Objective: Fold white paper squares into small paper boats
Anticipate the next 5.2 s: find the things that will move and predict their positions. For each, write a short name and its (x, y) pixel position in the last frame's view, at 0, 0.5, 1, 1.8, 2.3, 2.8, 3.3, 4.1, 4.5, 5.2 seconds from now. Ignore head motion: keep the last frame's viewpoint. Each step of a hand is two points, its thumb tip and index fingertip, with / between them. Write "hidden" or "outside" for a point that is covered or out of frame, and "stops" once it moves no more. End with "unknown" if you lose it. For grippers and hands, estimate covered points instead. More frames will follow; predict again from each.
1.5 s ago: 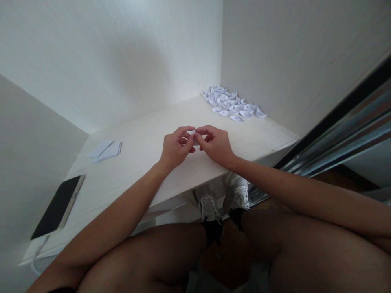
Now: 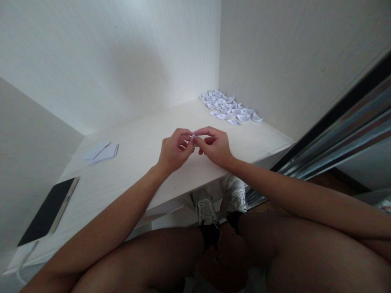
small folded white paper: (193, 138) (194, 138) (194, 140) (196, 142) (196, 145) (195, 146) (189, 140) (188, 136) stops
left hand: (195, 141)/(191, 135) (195, 141)/(192, 135) (195, 141)/(191, 135) (195, 142)/(190, 138) (197, 142)/(191, 139) (197, 142)/(191, 138) (187, 132)/(183, 130) (193, 143)/(185, 124) (193, 143)/(186, 123) (193, 142)/(186, 121)
right hand: (193, 137)/(193, 135) (192, 136)/(196, 136) (191, 137)/(195, 137) (194, 135)/(197, 139) (193, 138)/(195, 139) (193, 141)/(196, 140) (194, 141)/(190, 138) (194, 147)/(187, 136) (193, 147)/(188, 136) (194, 143)/(188, 135)

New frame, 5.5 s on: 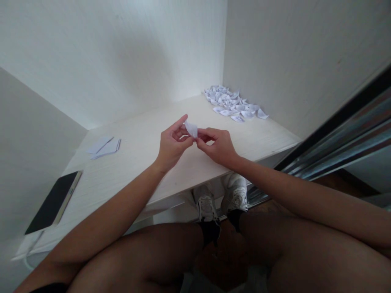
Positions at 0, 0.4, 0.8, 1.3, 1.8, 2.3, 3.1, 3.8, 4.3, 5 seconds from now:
small folded white paper: (192, 130) (191, 129) (187, 126) (188, 124) (189, 127) (189, 124) (191, 127) (192, 132) (201, 133) (198, 130)
left hand: (197, 138)/(189, 115) (195, 135)/(187, 114) (194, 131)/(183, 115) (194, 132)/(183, 112) (194, 133)/(184, 112) (194, 132)/(182, 112) (191, 127)/(185, 114) (184, 121)/(185, 123) (191, 134)/(192, 124) (189, 132)/(188, 123)
right hand: (196, 140)/(190, 134) (196, 137)/(192, 132) (194, 133)/(193, 134) (194, 134)/(193, 132) (195, 133)/(193, 132) (194, 132)/(195, 133) (197, 136)/(201, 132) (200, 134)/(202, 129) (213, 133)/(211, 127) (207, 132)/(207, 124)

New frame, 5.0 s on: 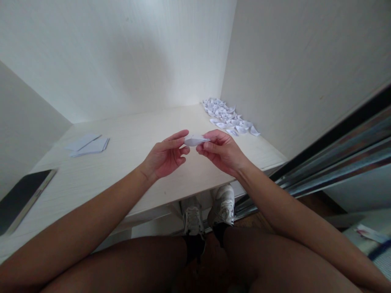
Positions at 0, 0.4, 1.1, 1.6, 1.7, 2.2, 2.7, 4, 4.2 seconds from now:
small folded white paper: (195, 141) (195, 142) (200, 148) (200, 150) (201, 154) (196, 170) (196, 170) (197, 157) (196, 157)
left hand: (185, 141)/(185, 132) (186, 143)/(188, 134) (196, 147)/(198, 148) (198, 146)/(199, 148) (200, 151)/(199, 153) (200, 165)/(199, 168) (201, 164)/(199, 169) (200, 156)/(197, 149) (200, 155)/(196, 150)
right hand: (205, 145)/(205, 137) (206, 141)/(203, 135) (204, 145)/(203, 141) (199, 152)/(199, 142) (203, 157)/(202, 149) (200, 173)/(204, 170) (198, 175)/(204, 171) (197, 159)/(202, 156) (196, 158)/(201, 154)

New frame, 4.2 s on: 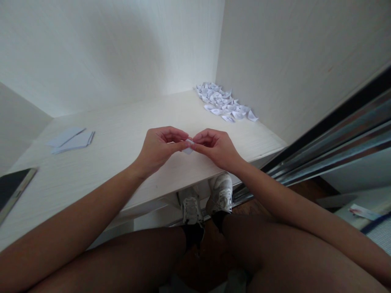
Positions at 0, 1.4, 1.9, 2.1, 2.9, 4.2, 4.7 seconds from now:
left hand: (192, 144)/(188, 138) (187, 140)/(180, 131) (188, 139)/(178, 129) (187, 136)/(176, 127) (190, 140)/(181, 133) (185, 134)/(174, 125) (186, 136)/(179, 131)
right hand: (188, 147)/(194, 142) (190, 146)/(193, 141) (188, 145)/(190, 141) (185, 146)/(187, 142) (175, 151)/(174, 138) (182, 144)/(185, 139) (186, 139)/(187, 147)

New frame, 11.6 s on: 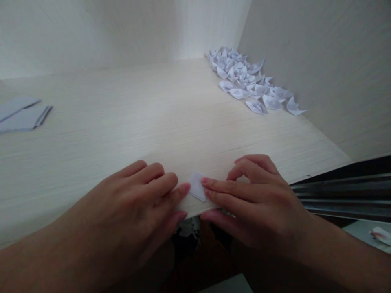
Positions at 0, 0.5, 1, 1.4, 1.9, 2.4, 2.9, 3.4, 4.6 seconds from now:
small folded white paper: (198, 186) (195, 185) (197, 193) (196, 175) (198, 182) (194, 175) (197, 171) (195, 157) (185, 160)
left hand: (182, 206)/(191, 196) (186, 190)/(189, 191) (186, 200)/(188, 201) (189, 192)/(190, 189) (193, 187)/(196, 184) (199, 185)/(195, 177) (196, 179)/(193, 178) (199, 169)/(195, 153) (193, 169)/(197, 153)
right hand: (203, 208)/(204, 192) (199, 202)/(195, 181) (194, 208)/(196, 198) (206, 195)/(193, 185) (198, 194)/(191, 177) (204, 180)/(194, 166) (202, 174)/(192, 161) (195, 166)/(197, 156) (193, 161)/(189, 157)

